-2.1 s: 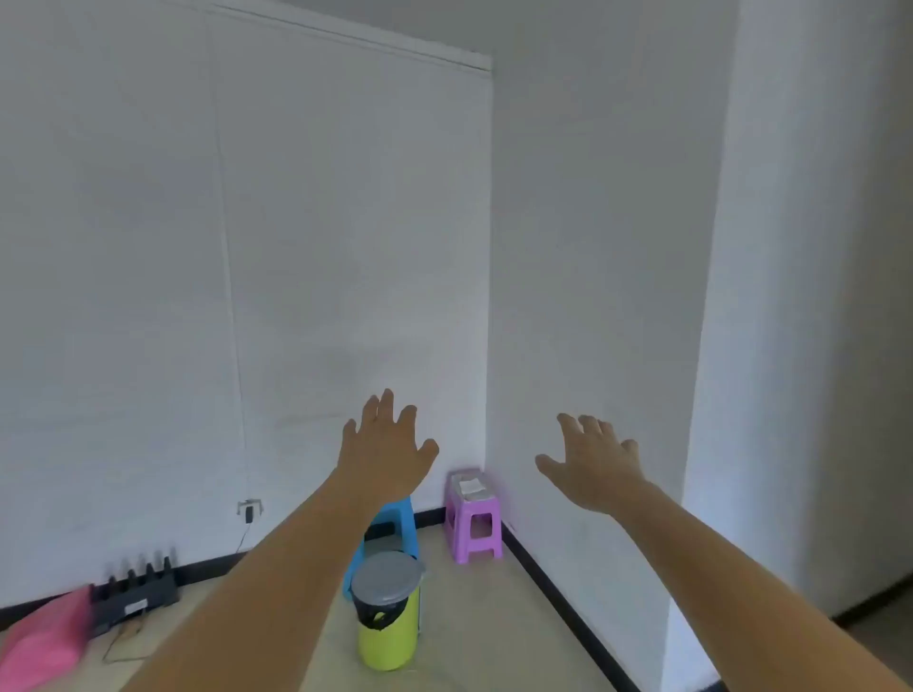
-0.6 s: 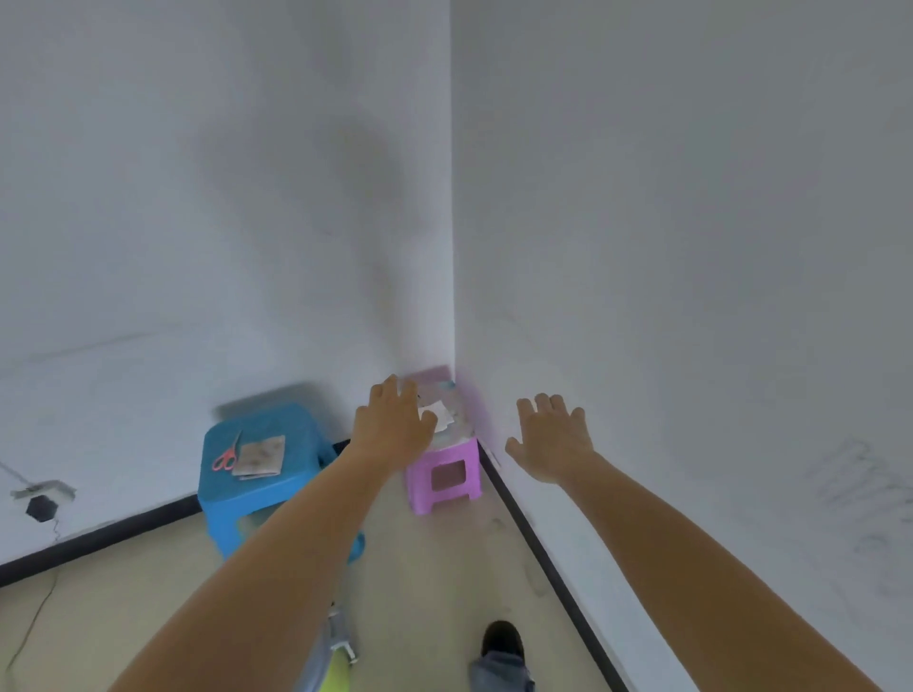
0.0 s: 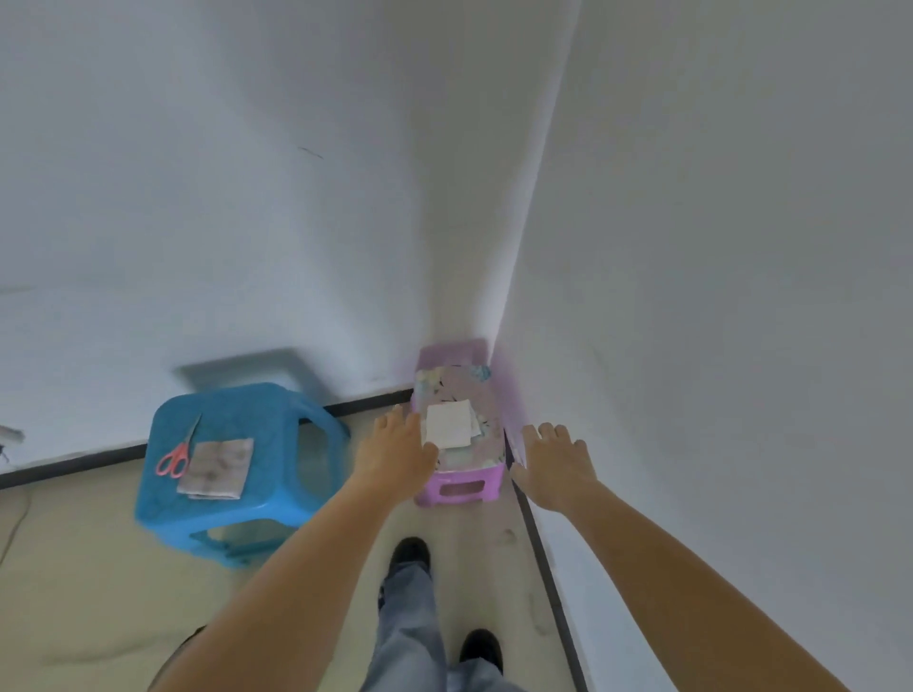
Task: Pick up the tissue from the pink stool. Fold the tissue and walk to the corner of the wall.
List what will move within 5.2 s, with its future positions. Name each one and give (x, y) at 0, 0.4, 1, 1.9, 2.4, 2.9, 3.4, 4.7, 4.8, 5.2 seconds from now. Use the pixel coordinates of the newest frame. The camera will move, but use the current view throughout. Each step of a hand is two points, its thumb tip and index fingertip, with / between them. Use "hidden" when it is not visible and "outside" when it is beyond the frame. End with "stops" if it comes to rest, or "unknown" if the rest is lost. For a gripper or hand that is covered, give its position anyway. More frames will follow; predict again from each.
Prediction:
white tissue: (451, 424) (451, 424) (450, 422) (555, 425) outside hidden hidden hidden hidden hidden
left hand: (429, 438)/(418, 408) (433, 435)/(428, 428) (442, 449)/(445, 423) (549, 402)/(547, 359) outside unknown
right hand: (515, 454)/(525, 431) (480, 431)/(489, 423) (462, 427)/(465, 427) (579, 447)/(594, 457) outside unknown

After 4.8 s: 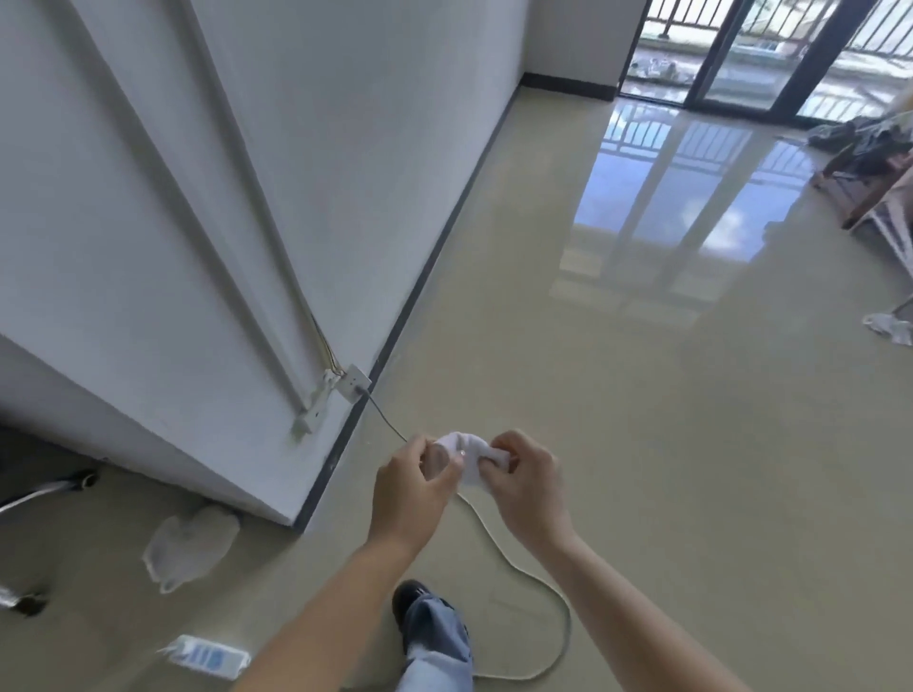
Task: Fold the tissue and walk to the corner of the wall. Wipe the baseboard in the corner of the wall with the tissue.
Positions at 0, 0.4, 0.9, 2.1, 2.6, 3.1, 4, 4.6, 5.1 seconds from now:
white tissue: (468, 457) (408, 380) (375, 433) (315, 509) (305, 525) (316, 529) (308, 538) (320, 498) (336, 466)
left hand: (458, 453)/(443, 472) (399, 376)/(413, 376) (366, 441)/(375, 429) (289, 515)/(288, 518) (289, 514)/(293, 516) (295, 513)/(300, 502) (306, 519)/(295, 513) (310, 519)/(291, 518) (320, 544)/(293, 524)
right hand: (486, 459)/(490, 469) (405, 372)/(401, 384) (377, 437)/(378, 439) (317, 509)/(307, 512) (308, 524)/(298, 529) (320, 525)/(314, 530) (309, 537)/(303, 542) (327, 498)/(318, 500) (340, 466)/(335, 465)

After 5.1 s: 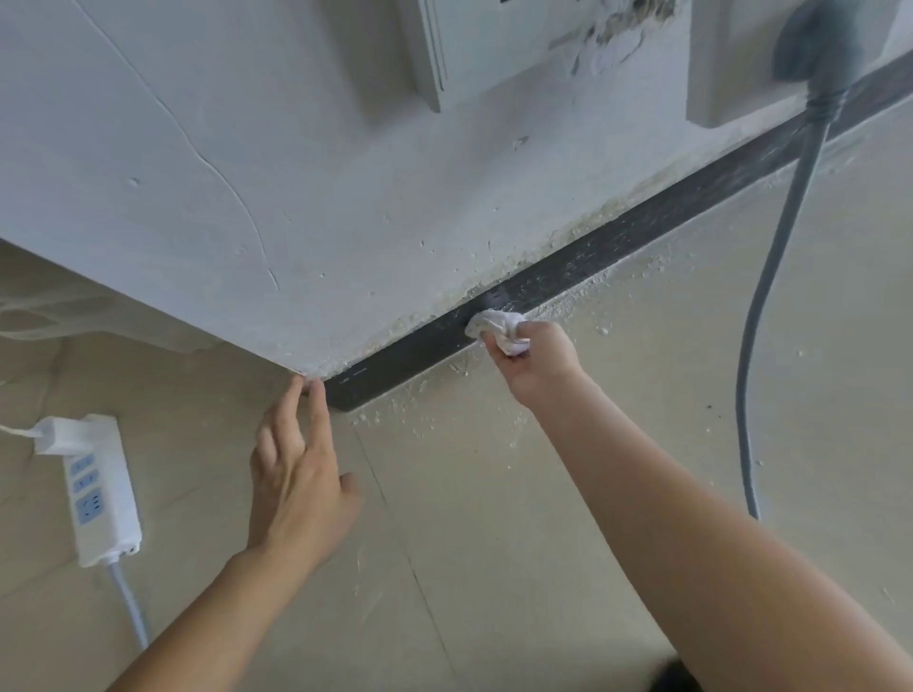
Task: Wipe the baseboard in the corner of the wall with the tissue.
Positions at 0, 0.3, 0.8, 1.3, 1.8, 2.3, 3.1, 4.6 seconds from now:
white tissue: (496, 330) (432, 385) (539, 314) (440, 367) (433, 398) (546, 302) (545, 303) (645, 244)
left hand: (336, 484)/(311, 389) (370, 384)/(409, 316) (370, 354)/(404, 296) (354, 352)/(406, 300) (346, 353)/(406, 299) (345, 349)/(405, 299) (364, 354)/(406, 294) (436, 314)/(474, 261)
right hand: (505, 336)/(498, 325) (437, 390)/(435, 386) (551, 316)/(555, 308) (455, 331)/(460, 355) (446, 392)/(437, 386) (548, 312)/(535, 298) (554, 314)/(552, 300) (646, 262)/(648, 245)

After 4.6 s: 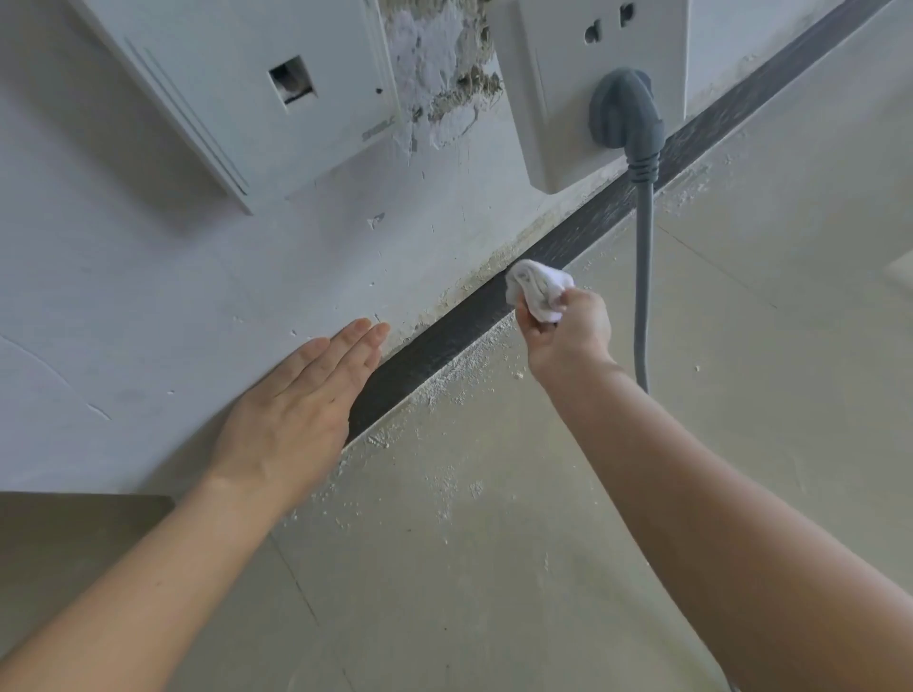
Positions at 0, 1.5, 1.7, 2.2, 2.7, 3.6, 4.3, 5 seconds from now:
white tissue: (538, 288) outside outside (873, 196) (568, 308) (567, 269) (601, 234) (508, 319)
left hand: (333, 395)/(366, 332) outside/(907, 15) outside (803, 195)/(735, 147) (566, 309)/(525, 237) (542, 311)/(497, 247) (529, 307)/(491, 248) (527, 317)/(492, 256)
right hand: (542, 306)/(541, 288) outside outside (885, 195)/(873, 201) (573, 298)/(571, 303) (580, 262)/(564, 270) (611, 235)/(582, 236) (522, 314)/(506, 317)

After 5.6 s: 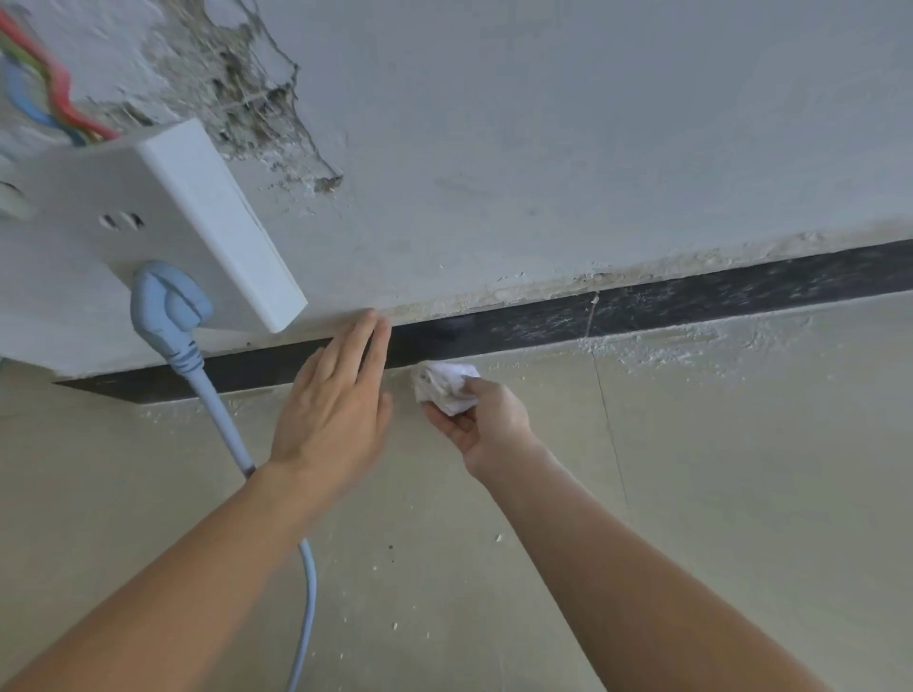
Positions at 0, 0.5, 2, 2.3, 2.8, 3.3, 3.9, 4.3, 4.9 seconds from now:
white tissue: (445, 385) (404, 352) (516, 350) (643, 336) (510, 334) (634, 350) (722, 298) (575, 349) (766, 313)
left hand: (379, 393)/(372, 326) (341, 412)/(342, 335) (485, 314)/(529, 253) (480, 307)/(530, 247) (462, 305)/(534, 254) (462, 304)/(531, 248) (580, 279)/(671, 217) (630, 246)/(722, 178) (623, 242)/(712, 183)
right hand: (454, 386)/(448, 379) (414, 359)/(406, 347) (533, 352)/(529, 340) (658, 347)/(655, 333) (525, 345)/(510, 331) (650, 364)/(625, 348) (753, 297)/(754, 283) (592, 353)/(579, 340) (794, 319)/(785, 313)

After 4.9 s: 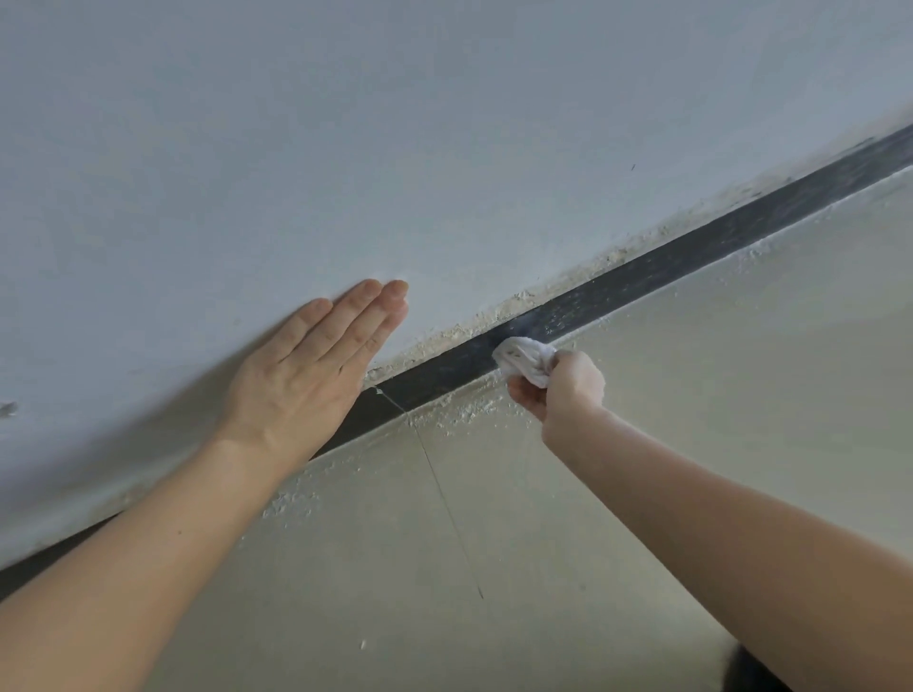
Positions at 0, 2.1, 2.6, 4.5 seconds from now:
white tissue: (524, 360) (631, 309) (533, 334) (716, 273)
left hand: (362, 351)/(400, 296) (511, 295)/(526, 211) (514, 301)/(533, 212) (611, 230)/(682, 148)
right hand: (543, 360)/(538, 355) (649, 305)/(637, 302) (548, 340)/(528, 330) (739, 268)/(729, 262)

